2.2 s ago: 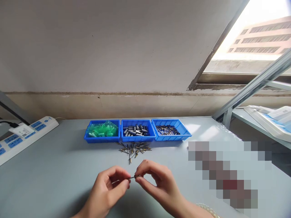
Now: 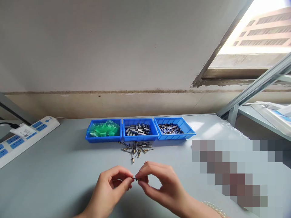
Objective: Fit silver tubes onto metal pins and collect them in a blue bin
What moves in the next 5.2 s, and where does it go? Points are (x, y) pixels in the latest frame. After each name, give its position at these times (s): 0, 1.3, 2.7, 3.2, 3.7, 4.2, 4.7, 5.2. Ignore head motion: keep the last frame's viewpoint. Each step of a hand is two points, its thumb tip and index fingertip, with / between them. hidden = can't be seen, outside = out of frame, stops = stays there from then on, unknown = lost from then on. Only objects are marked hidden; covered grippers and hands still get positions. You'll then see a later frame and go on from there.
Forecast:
metal pin with silver tube: hidden hidden (148, 148) (142, 160) (141, 165) (139, 169) (137, 175) hidden
left hand: (136, 179)/(135, 183) (136, 185)/(135, 183) (125, 176)/(128, 175) (131, 175)/(131, 171) (146, 189)/(142, 184) (150, 193)/(146, 195) (134, 186)/(137, 178) (128, 178)/(132, 172)
right hand: (140, 181)/(136, 185) (136, 183)/(136, 186) (152, 148)/(148, 151) (149, 161)/(149, 167) (134, 188)/(133, 194) (133, 190)/(136, 191) (135, 179)/(138, 181) (167, 139)/(157, 139)

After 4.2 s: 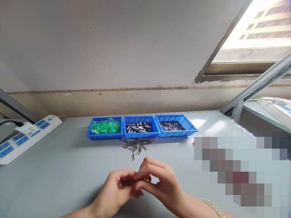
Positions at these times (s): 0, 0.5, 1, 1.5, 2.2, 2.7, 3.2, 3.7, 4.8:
metal pin with silver tube: hidden hidden hidden hidden (139, 159) (137, 164) (135, 171) (134, 171) (145, 154)
left hand: (149, 187)/(146, 189) (134, 181)/(137, 173) (129, 173)/(132, 168) (129, 173)/(131, 168) (132, 166)/(131, 164) (145, 188)/(142, 191) (135, 175)/(136, 177) (129, 171)/(129, 177) (130, 173)/(132, 176)
right hand: (133, 184)/(136, 185) (135, 175)/(138, 177) (167, 135)/(157, 135) (156, 143)/(152, 145) (144, 156)/(144, 163) (130, 195)/(130, 198) (137, 171)/(137, 173) (134, 174)/(135, 174) (146, 154)/(142, 154)

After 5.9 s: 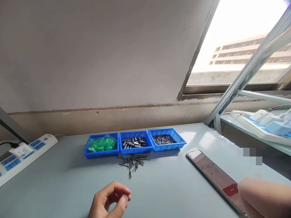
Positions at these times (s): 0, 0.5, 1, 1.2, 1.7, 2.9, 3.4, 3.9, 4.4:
metal pin with silver tube: hidden hidden hidden hidden hidden hidden (133, 186) (134, 191) (135, 197)

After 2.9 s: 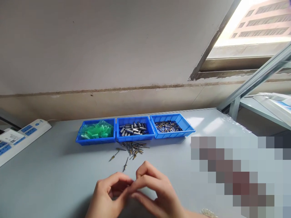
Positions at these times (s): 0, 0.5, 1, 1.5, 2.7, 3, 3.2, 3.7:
metal pin with silver tube: hidden (126, 178) (127, 184) (128, 191) hidden hidden hidden hidden
metal pin with silver tube: hidden hidden hidden hidden (129, 167) (130, 175) (129, 176) (128, 177)
left hand: (134, 192)/(134, 194) (123, 181)/(121, 184) (137, 200)/(133, 200) (123, 196)/(128, 196) (123, 169)/(128, 171) (128, 175)/(131, 176) (142, 204)/(135, 201) (122, 178)/(121, 182)
right hand: (131, 191)/(128, 196) (127, 181)/(131, 184) (125, 199)/(125, 201) (123, 192)/(127, 191) (135, 169)/(131, 166) (132, 176)/(130, 182) (127, 198)/(126, 202) (131, 179)/(135, 183)

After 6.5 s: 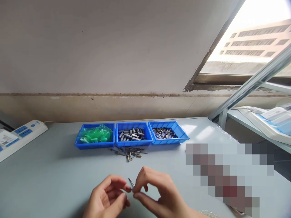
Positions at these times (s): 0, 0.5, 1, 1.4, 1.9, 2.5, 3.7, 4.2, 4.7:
metal pin with silver tube: (133, 190) (137, 177) hidden hidden hidden hidden hidden hidden hidden
metal pin with silver tube: (131, 183) (131, 183) (131, 183) (135, 180) (132, 189) (132, 193) (132, 193) hidden hidden
right hand: (134, 192)/(133, 200) (132, 183)/(134, 183) (166, 136)/(159, 131) (139, 183)/(139, 186) (133, 190)/(132, 192) (131, 191)/(131, 192) (126, 190)/(124, 195) (164, 136)/(158, 133) (150, 151)/(147, 156)

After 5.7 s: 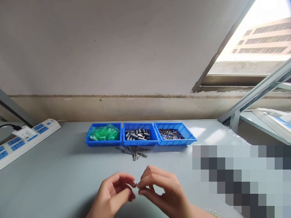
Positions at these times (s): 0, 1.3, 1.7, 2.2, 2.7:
metal pin with silver tube: hidden (146, 154) (147, 157) (139, 185) hidden
left hand: (137, 188)/(136, 183) (127, 183)/(130, 177) (129, 176)/(130, 170) (137, 183)/(137, 184) (147, 198)/(142, 195)
right hand: (137, 189)/(136, 193) (150, 154)/(148, 159) (151, 158)/(151, 163) (146, 185)/(142, 193) (133, 196)/(128, 199)

